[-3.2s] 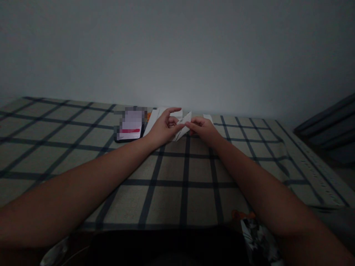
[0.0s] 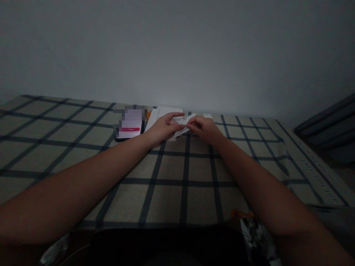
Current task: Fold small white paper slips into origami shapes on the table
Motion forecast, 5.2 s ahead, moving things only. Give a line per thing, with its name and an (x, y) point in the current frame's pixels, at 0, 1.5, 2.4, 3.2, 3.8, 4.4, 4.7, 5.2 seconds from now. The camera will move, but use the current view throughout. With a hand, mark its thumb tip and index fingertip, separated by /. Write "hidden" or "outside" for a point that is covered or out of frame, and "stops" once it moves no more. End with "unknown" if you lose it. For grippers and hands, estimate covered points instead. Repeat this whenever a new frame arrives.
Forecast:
left hand: (186, 127)/(185, 115) (187, 129)/(185, 114) (187, 130)/(185, 114) (186, 129)/(185, 115) (188, 131)/(186, 117) (188, 131)/(189, 120) stops
right hand: (187, 126)/(188, 128) (189, 121)/(189, 125) stops

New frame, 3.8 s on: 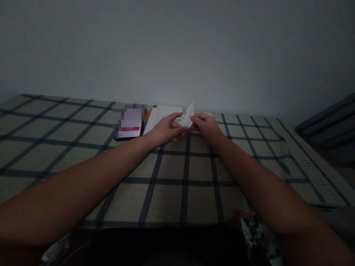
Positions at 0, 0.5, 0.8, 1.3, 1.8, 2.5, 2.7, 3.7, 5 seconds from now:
folded white origami paper: (186, 118) (187, 119) (188, 119) (187, 119) (187, 120) (185, 122) (185, 122) (184, 125) (184, 125)
left hand: (189, 130)/(187, 116) (188, 130)/(190, 119) (188, 131)/(190, 119) (187, 129)/(190, 121) (186, 134)/(190, 121) (185, 124)/(183, 126) (185, 124)/(183, 126) (186, 129)/(181, 130) (184, 125)/(181, 130)
right hand: (190, 117)/(189, 122) (191, 118)/(189, 121) (191, 117)/(190, 121) (190, 118)/(189, 122) (190, 118)/(189, 122) (188, 121)/(187, 125) (187, 122)/(185, 125) (187, 124)/(188, 128) (186, 124)/(185, 128)

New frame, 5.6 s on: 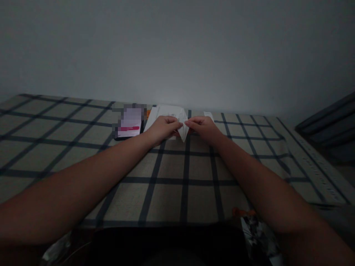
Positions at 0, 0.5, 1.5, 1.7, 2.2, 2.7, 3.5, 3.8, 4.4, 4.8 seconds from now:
folded white origami paper: (183, 125) (182, 121) (181, 121) (181, 121) (180, 121) (179, 121) (178, 123) stops
left hand: (183, 125)/(180, 130) (185, 122)/(181, 127) (184, 123)/(178, 127) (183, 123)/(178, 127) (184, 123)/(182, 125) (184, 121)/(180, 124) (183, 119)/(179, 122) (181, 118)/(178, 119) (179, 115)/(176, 118) (182, 118)/(178, 119)

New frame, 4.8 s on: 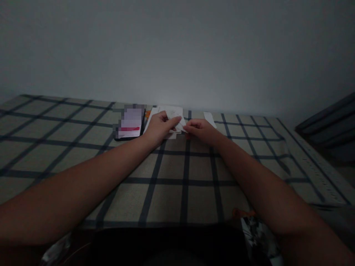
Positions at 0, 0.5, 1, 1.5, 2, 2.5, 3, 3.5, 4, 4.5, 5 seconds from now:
folded white origami paper: (176, 122) (177, 123) (176, 122) (178, 122) (181, 124) (180, 123) (183, 122) stops
left hand: (182, 118)/(178, 119) (181, 117)/(179, 118) (178, 113)/(177, 118) (184, 118)/(180, 118) (186, 123)/(181, 129) (185, 123)/(182, 125) (184, 119)/(182, 123) (183, 120)/(179, 125) (183, 122)/(182, 127) stops
right hand: (183, 128)/(187, 134) (184, 128)/(188, 135) (184, 129)/(187, 136) (186, 127)/(189, 133) (185, 125)/(189, 129) (186, 127)/(185, 130) (187, 124)/(186, 125) stops

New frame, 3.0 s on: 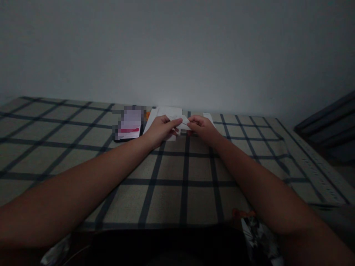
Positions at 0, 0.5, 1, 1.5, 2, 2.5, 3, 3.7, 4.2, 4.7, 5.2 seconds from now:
right hand: (186, 124)/(185, 126) (181, 134)/(183, 128) (183, 130)/(184, 128) (184, 129)/(185, 127) (182, 131)/(185, 125) (183, 131)/(184, 126) (185, 129)/(185, 128) (186, 125)/(187, 124) stops

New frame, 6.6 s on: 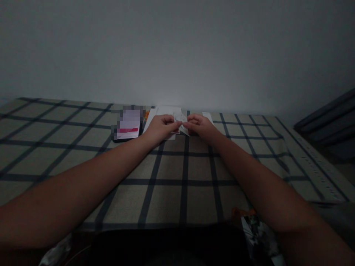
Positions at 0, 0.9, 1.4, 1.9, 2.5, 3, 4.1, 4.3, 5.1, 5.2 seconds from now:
folded white origami paper: (181, 122) (182, 124) (184, 121) (184, 123) (186, 121) (186, 121) (189, 116) (189, 116) (189, 117) (187, 120)
left hand: (183, 123)/(177, 129) (184, 125)/(177, 129) (184, 122)/(179, 128) (185, 125)/(180, 129) (188, 127)/(181, 135) (187, 128)/(179, 136) (187, 129)/(185, 134) (186, 130)/(185, 134) (187, 133)/(185, 136) (186, 128)/(183, 134)
right hand: (184, 125)/(186, 123) (182, 130)/(184, 133) (183, 125)/(189, 132) (185, 124)/(187, 127) (186, 121)/(187, 124) (186, 122)/(188, 125) (190, 116)/(191, 119) (190, 116)/(191, 119) (190, 118)/(189, 120) (187, 120)/(187, 123)

